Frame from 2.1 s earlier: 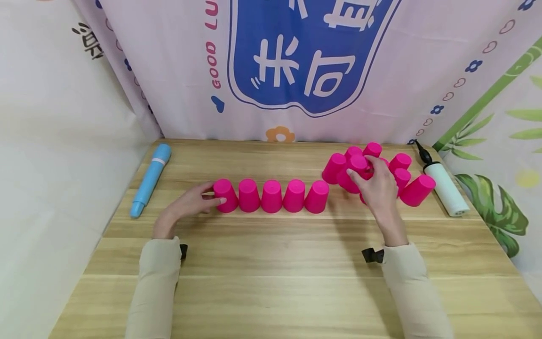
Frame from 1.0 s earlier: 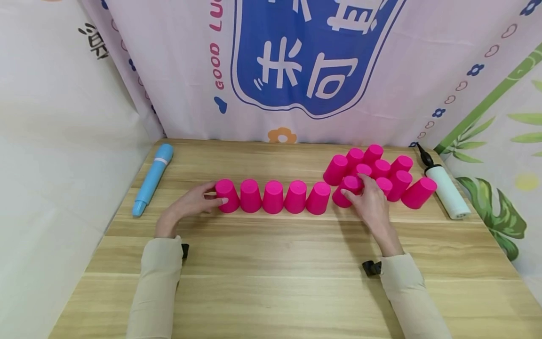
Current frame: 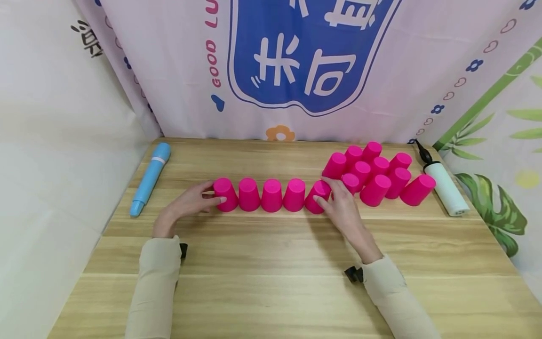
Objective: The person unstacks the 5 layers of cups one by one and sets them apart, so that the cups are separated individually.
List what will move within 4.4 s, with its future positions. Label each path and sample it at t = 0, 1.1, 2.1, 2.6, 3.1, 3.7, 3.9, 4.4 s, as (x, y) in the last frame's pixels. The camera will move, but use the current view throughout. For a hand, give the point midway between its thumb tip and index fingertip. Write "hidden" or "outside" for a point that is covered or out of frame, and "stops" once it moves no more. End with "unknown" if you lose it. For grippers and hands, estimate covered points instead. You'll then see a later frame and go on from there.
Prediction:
pink plastic cup: (318, 197) (399, 204) stops
pink plastic cup: (294, 195) (294, 195) (294, 195) (294, 195) (302, 197) (352, 206) (360, 205) (363, 205)
right hand: (311, 188) (398, 193) (368, 179) (290, 185) (297, 189) (349, 196) (357, 197) (361, 198)

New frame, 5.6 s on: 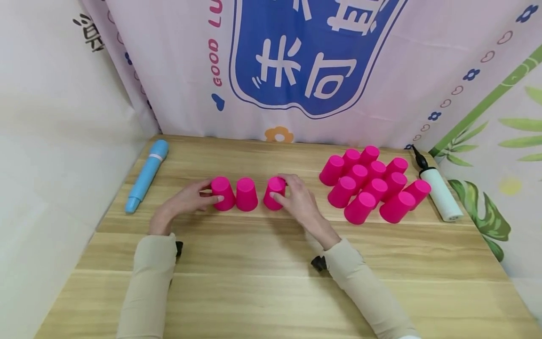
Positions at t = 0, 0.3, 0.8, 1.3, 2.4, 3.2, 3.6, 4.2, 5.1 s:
pink plastic cup: (274, 193) (309, 182) (316, 182) stops
pink plastic cup: (246, 194) (246, 194) (246, 194) (246, 194) (262, 196) (316, 199) (322, 203) stops
right hand: (270, 184) (302, 173) (312, 173) (297, 170) (255, 188) (311, 191) (317, 194) stops

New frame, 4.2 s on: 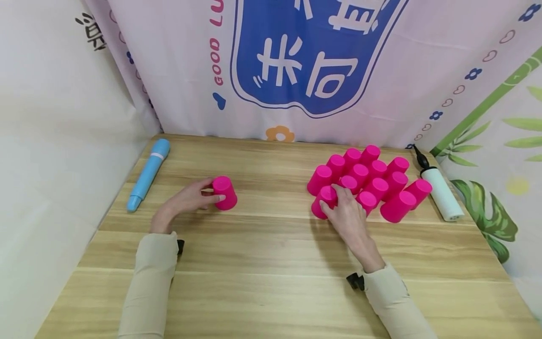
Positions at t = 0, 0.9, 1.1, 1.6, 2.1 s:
pink plastic cup: (224, 193) (227, 191) (232, 189) (282, 188) (302, 191)
left hand: (217, 190) (220, 187) (226, 184) (276, 184) (297, 188)

